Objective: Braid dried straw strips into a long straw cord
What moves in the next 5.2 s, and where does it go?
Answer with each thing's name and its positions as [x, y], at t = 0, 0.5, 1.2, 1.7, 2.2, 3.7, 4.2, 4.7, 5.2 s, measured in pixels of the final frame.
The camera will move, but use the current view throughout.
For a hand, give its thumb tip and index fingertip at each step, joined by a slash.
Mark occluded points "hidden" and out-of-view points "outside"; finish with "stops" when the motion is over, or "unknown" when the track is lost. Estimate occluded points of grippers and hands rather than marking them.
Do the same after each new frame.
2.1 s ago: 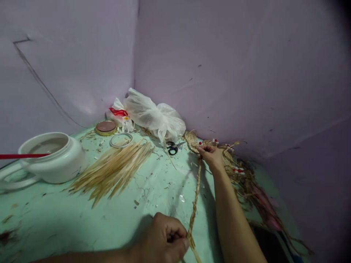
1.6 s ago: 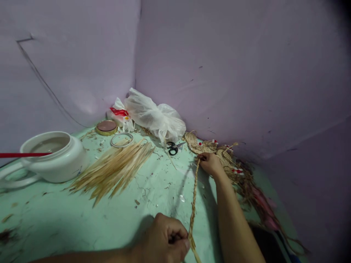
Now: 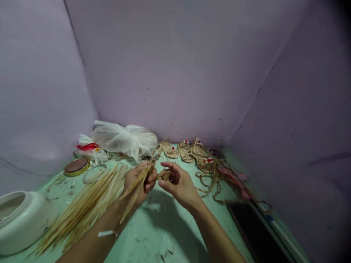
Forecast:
braided straw cord: [157, 164] [163, 170] [152, 182] [153, 175] [194, 148] [164, 179] [165, 178] [162, 180] [156, 180]
left hand: [152, 166]/[150, 172] [156, 173]/[156, 176] [142, 164]/[137, 170] [120, 158]/[115, 160] [141, 173]/[136, 176] [157, 195]/[159, 193] [152, 190]/[154, 193] [150, 187]/[151, 189] [150, 176]/[150, 182]
right hand: [160, 184]/[160, 168] [159, 187]/[163, 181] [163, 188]/[166, 187] [176, 180]/[175, 183] [245, 127]/[246, 126] [165, 173]/[162, 172] [168, 171]/[168, 167] [166, 174]/[166, 172] [156, 183]/[164, 182]

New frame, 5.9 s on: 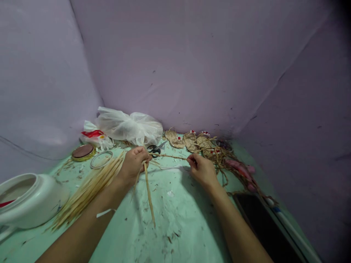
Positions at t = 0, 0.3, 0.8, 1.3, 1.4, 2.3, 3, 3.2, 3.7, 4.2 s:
braided straw cord: [171, 156] [175, 153] [174, 166] [169, 168] [170, 168] [172, 176] [181, 163] [182, 155] [182, 153] [184, 156]
left hand: [149, 155]/[145, 158] [159, 162]/[154, 166] [165, 181]/[164, 183] [159, 173]/[157, 175] [159, 172]/[157, 174] [162, 168]/[161, 173] [176, 165]/[176, 166] [176, 158]/[176, 158] [177, 156]/[176, 155] [179, 161]/[180, 158]
right hand: [190, 162]/[188, 162] [191, 159]/[189, 157] [175, 161]/[175, 157] [173, 165]/[174, 171] [174, 164]/[175, 173] [171, 175]/[170, 180] [183, 161]/[184, 164] [182, 154]/[184, 159] [183, 151]/[183, 156] [185, 156]/[185, 158]

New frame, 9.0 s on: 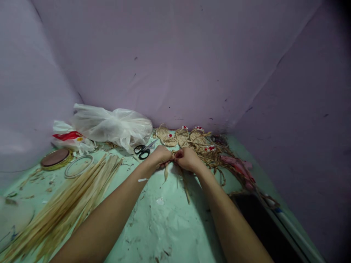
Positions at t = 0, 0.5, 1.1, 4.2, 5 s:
right hand: [176, 163]/[174, 163] [174, 166]/[175, 168] [194, 147]/[188, 138] [174, 162]/[174, 163] [171, 161]/[175, 163]

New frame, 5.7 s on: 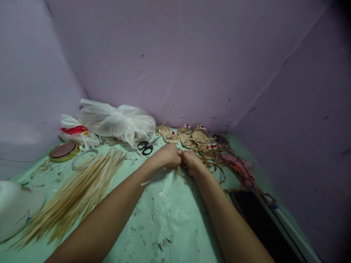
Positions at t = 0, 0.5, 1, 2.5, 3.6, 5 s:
single dried straw strip: hidden hidden hidden hidden [167, 160] [176, 195]

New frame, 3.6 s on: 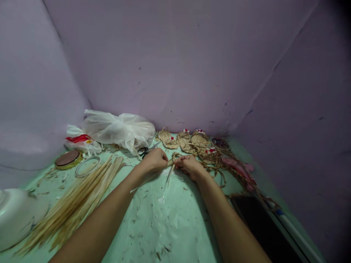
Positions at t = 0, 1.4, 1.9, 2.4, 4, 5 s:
single dried straw strip: [166, 165] [175, 201] [201, 192] [200, 192] [194, 184] [195, 196]
left hand: [167, 165]/[166, 168] [175, 169]/[173, 170] [172, 165]/[173, 163] [174, 164]/[174, 166] [173, 164]/[169, 163] [178, 172]/[179, 173]

